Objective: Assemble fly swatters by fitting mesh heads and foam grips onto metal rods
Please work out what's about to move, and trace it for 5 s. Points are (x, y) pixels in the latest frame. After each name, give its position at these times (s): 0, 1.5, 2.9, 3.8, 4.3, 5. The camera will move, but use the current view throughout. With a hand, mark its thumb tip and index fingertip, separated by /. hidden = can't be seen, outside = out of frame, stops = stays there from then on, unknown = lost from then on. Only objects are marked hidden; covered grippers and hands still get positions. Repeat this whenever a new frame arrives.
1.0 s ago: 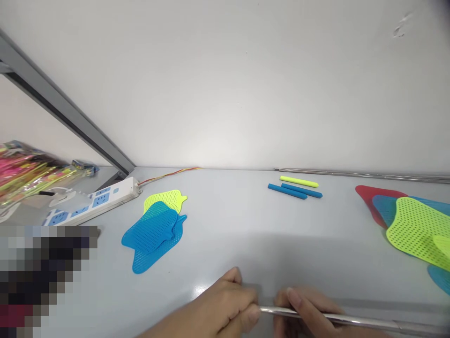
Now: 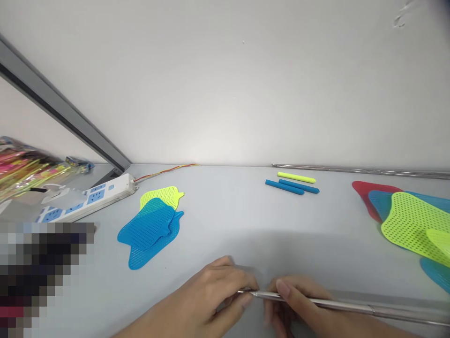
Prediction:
telescopic metal rod: (348, 307) (342, 311) (350, 269) (349, 258) stops
left hand: (247, 299)/(263, 302) (253, 296)/(245, 311) (224, 245)/(214, 271) (220, 242)/(212, 257) (220, 241)/(218, 254) (222, 247)/(219, 264)
right hand: (274, 274)/(275, 331) (273, 290)/(266, 326) (320, 240)/(302, 292) (309, 235)/(313, 274) (310, 233)/(311, 272) (314, 234)/(316, 278)

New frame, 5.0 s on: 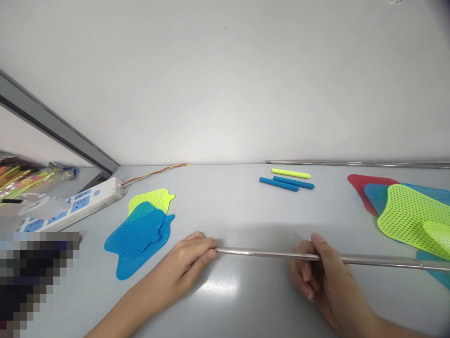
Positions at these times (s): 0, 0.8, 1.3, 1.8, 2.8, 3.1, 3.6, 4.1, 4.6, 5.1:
telescopic metal rod: (343, 259) (337, 261) (340, 265) (341, 267) (343, 271) (343, 266) (332, 275) (331, 290) (336, 296) (344, 303)
left hand: (214, 252)/(211, 270) (216, 257)/(210, 279) (218, 258)/(209, 283) (220, 259)/(212, 285) (226, 270)/(216, 298) (229, 269)/(219, 298) (215, 267)/(219, 267) (208, 273)/(229, 263) (216, 284)/(226, 300) (231, 291)/(232, 312)
right hand: (309, 235)/(311, 281) (314, 236)/(312, 286) (311, 240)/(312, 292) (311, 242)/(310, 294) (309, 246)/(309, 298) (310, 242)/(310, 298) (287, 252)/(292, 296) (279, 255)/(281, 302) (280, 267)/(299, 324) (281, 279)/outside

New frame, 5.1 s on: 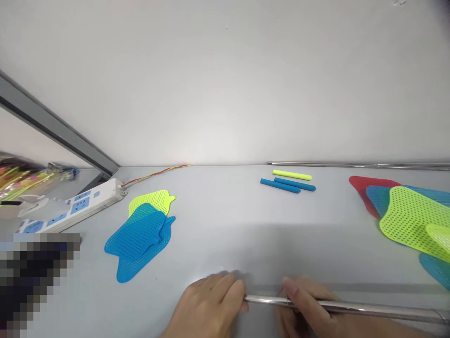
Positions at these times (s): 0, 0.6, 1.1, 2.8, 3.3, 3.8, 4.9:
telescopic metal rod: (347, 307) (350, 308) (342, 285) (347, 309) (346, 312) (339, 283) (333, 272)
left hand: (233, 294)/(235, 316) (242, 299)/(238, 320) (229, 289)/(230, 307) (242, 303)/(234, 326) (245, 302)/(233, 321) (236, 294)/(234, 297) (214, 268)/(211, 285)
right hand: (284, 283)/outside (280, 281)/outside (276, 271)/(310, 330) unknown

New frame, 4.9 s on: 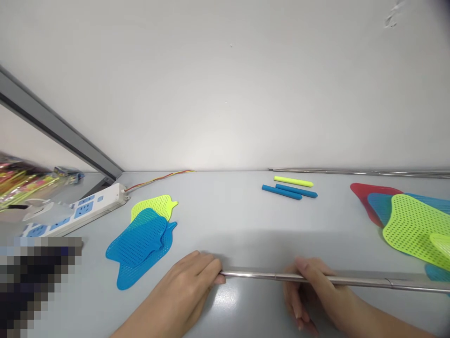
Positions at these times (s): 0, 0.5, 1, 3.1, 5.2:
telescopic metal rod: (337, 281) (337, 283) (339, 286) (355, 319) (345, 291)
left hand: (216, 275)/(213, 293) (225, 284)/(215, 296) (226, 284)/(218, 295) (255, 313)/(235, 330) unknown

